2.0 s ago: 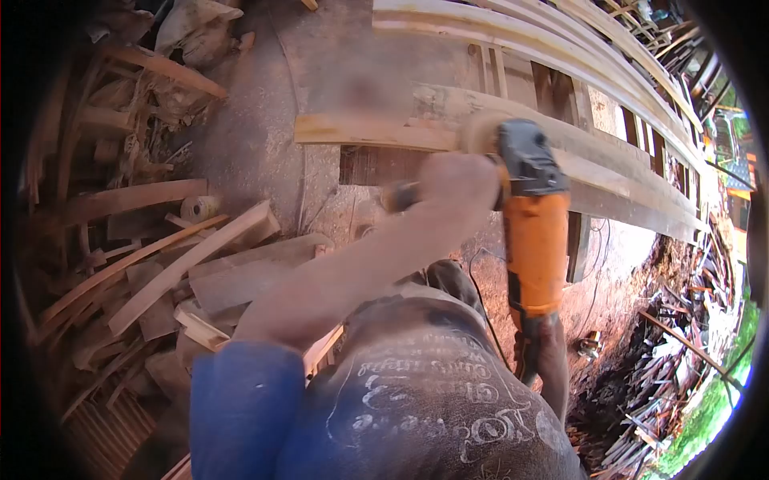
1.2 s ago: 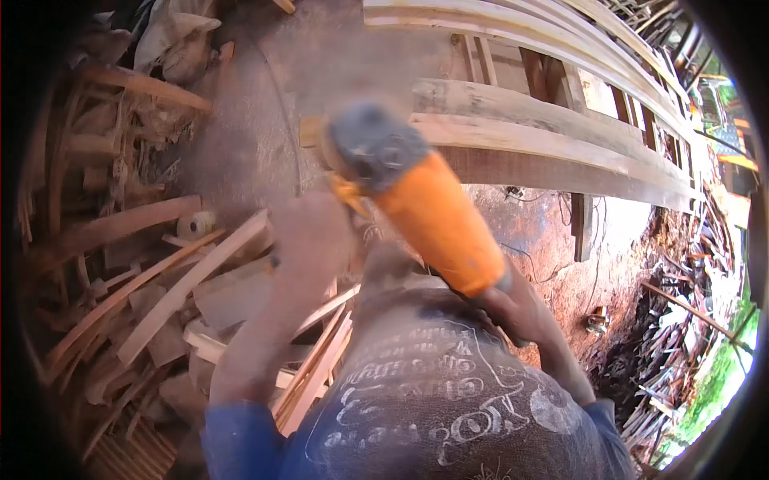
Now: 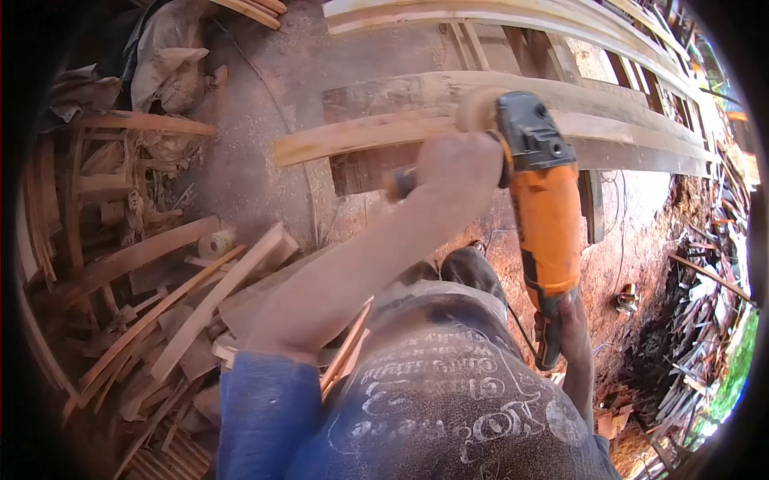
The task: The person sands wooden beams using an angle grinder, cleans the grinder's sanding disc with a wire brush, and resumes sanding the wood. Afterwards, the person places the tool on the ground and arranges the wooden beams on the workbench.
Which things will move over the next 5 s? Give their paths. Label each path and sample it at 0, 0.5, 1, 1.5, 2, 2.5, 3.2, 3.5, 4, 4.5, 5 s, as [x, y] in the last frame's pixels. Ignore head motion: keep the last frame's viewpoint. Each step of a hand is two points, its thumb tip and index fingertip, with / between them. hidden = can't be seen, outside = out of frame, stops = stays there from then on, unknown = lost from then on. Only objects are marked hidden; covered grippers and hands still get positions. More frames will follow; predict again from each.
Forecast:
orange angle grinder: [547, 216] [353, 211] [545, 202] [643, 217] [417, 197] [521, 214] [470, 191] [353, 196] [516, 206] [449, 194] [427, 195]
left hand: [477, 167]/[475, 165] [280, 217]/[265, 217] [468, 175]/[462, 170] [616, 164]/[614, 159] [323, 194]/[311, 188] [440, 187]/[433, 188] [365, 161]/[362, 155] [265, 207]/[261, 203] [433, 156]/[433, 154] [352, 152]/[351, 149] [336, 184]/[326, 183]
right hand: [565, 294]/[549, 286] [416, 277]/[432, 233] [575, 276]/[563, 257] [646, 273]/[623, 279] [482, 267]/[482, 234] [553, 281]/[547, 256] [520, 258]/[507, 250] [418, 254]/[424, 213] [556, 279]/[531, 287] [493, 268]/[490, 251] [479, 272]/[482, 244]

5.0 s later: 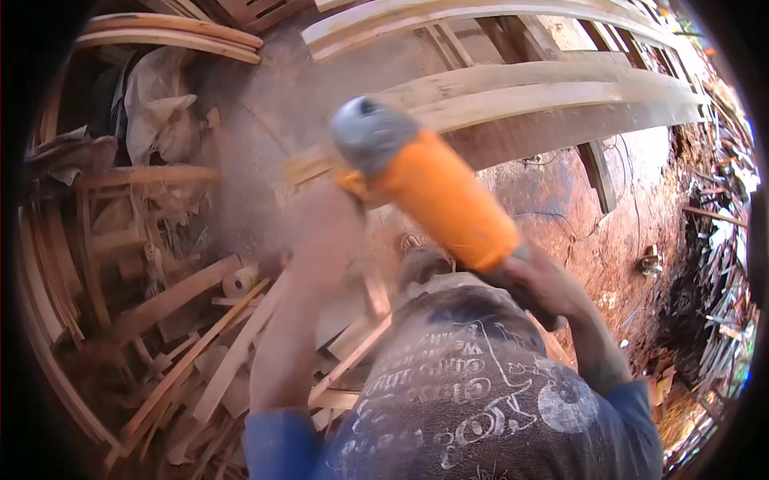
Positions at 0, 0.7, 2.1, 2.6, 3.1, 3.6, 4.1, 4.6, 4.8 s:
orange angle grinder: [442, 198] [461, 200] [689, 151] [610, 144] [645, 148] [687, 149] [647, 137] [669, 139] [681, 142]
left hand: [353, 203]/[343, 204] [373, 197]/[361, 199] [671, 108]/[668, 104] [562, 128]/[548, 118] [612, 123]/[601, 119] [670, 110]/[666, 109] [630, 116]/[618, 103] [652, 115]/[643, 106] [658, 105]/[651, 98]
right hand: [504, 261]/[502, 234] [518, 265]/[513, 236] [698, 182]/[686, 192] [656, 188]/[634, 172] [673, 190]/[654, 183] [697, 186]/[683, 196] [671, 181]/[655, 176] [691, 174]/[674, 174] [695, 176]/[682, 183]

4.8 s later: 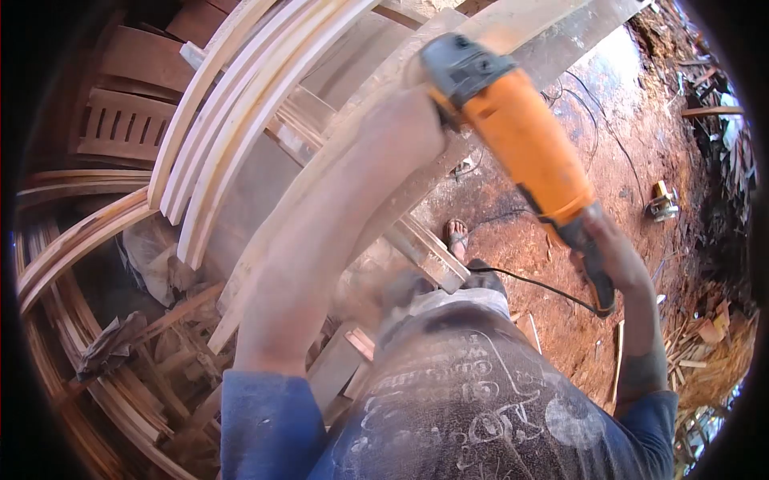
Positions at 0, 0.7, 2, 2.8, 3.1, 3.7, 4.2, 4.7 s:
orange angle grinder: [530, 150] [364, 266] [558, 139] [286, 328] [295, 323] [579, 113] [626, 66] [534, 121]
left hand: [433, 127]/[425, 116] [309, 264]/[298, 253] [461, 82]/[451, 72] [259, 332]/[247, 319] [269, 331]/[254, 320] [506, 88]/[489, 87] [572, 31]/[558, 26] [465, 131]/[436, 125]
right hand: [583, 208]/[567, 217] [416, 328]/[435, 280] [598, 194]/[580, 219] [323, 377]/[346, 336] [342, 370]/[362, 323] [631, 162]/[614, 145] [665, 111]/[652, 133] [608, 160]/[589, 140]

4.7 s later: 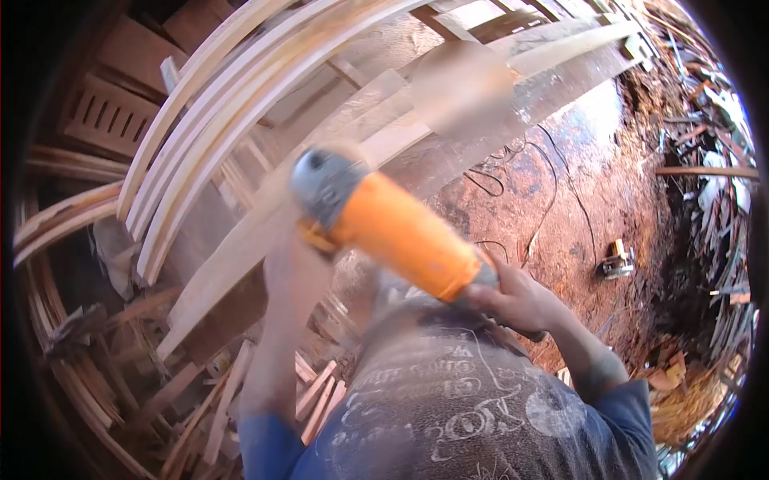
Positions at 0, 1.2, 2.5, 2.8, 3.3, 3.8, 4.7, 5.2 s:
orange angle grinder: [402, 236] [595, 122] [523, 157] [351, 238] [504, 199] [588, 137] [558, 166] [604, 114]
left hand: [335, 242]/[314, 232] [536, 91]/[532, 87] [445, 141]/[435, 136] [294, 259]/[275, 255] [424, 203]/[406, 200] [528, 90]/[524, 85] [482, 145]/[473, 144] [547, 77]/[541, 72]
right hand: [468, 287]/[474, 249] [633, 175]/[616, 194] [584, 207]/[561, 232] [422, 262]/[422, 230] [561, 236]/[539, 229] [623, 190]/[599, 208] [603, 213]/[583, 211] [638, 161]/[622, 179]

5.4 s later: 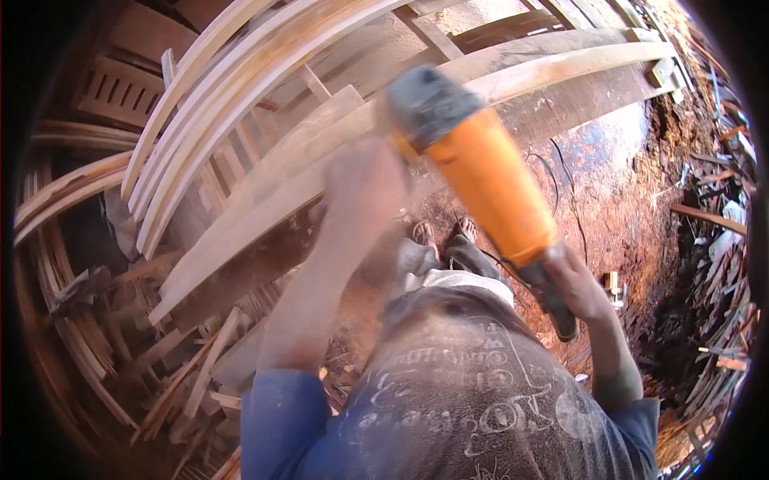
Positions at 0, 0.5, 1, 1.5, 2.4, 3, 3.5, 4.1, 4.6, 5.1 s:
orange angle grinder: [493, 186] [360, 236] [544, 192] [379, 234] [678, 122] [585, 149] [556, 171] [682, 125] [605, 140] [463, 281]
left hand: [396, 168]/[384, 163] [304, 250]/[285, 241] [472, 140]/[454, 128] [320, 237]/[300, 228] [651, 80]/[641, 72] [509, 148]/[491, 145] [497, 182]/[474, 173] [651, 78]/[648, 74] [558, 130]/[542, 123] [430, 317]/[415, 318]
right hand: [542, 247]/[530, 246] [421, 277]/[439, 241] [585, 258]/[555, 268] [443, 291]/[462, 244] [697, 171]/[682, 179] [636, 189]/[613, 172] [621, 208]/[598, 185] [699, 170]/[683, 178] [651, 184]/[629, 168] [553, 292]/[529, 228]

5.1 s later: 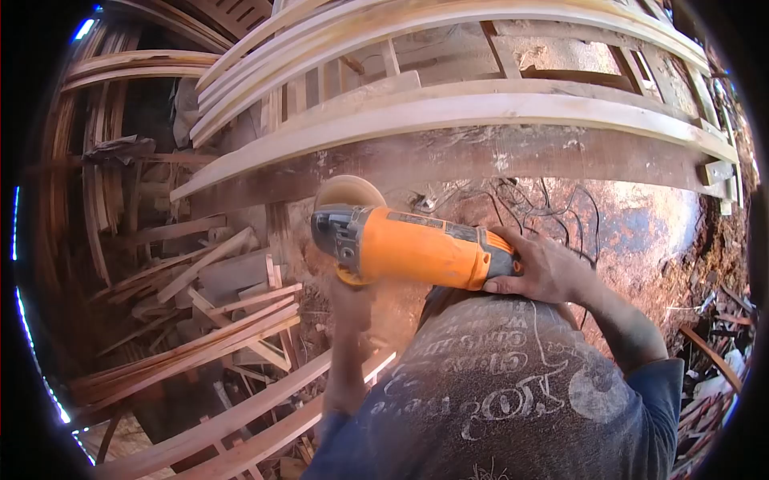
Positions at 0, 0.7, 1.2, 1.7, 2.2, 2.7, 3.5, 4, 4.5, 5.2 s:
orange angle grinder: [418, 250] [421, 272] [419, 269] [402, 269] [426, 282] [330, 280] [291, 242] [277, 207] [271, 191] [270, 176]
long pale wooden beam: [445, 113] [445, 113] [445, 113] [445, 113] [445, 113] [374, 114] [392, 88] stops
left hand: [382, 274]/[370, 268] [371, 285]/[355, 264] [362, 283]/[346, 253] [361, 309]/[353, 298] [398, 337]/[387, 328] [307, 331]/[304, 323] [264, 279]/[262, 278] [242, 173]/[240, 169] [296, 223]/[293, 219] [283, 160]/[289, 189]
right hand: [487, 291]/[497, 231] [499, 302]/[519, 293] [512, 312]/[527, 294] [492, 292]/[497, 257] [481, 214]/[475, 185] [359, 139]/[349, 112] [356, 255]/[364, 228] [319, 247]/[319, 238] [324, 218]/[331, 220] [339, 168]/[349, 156]

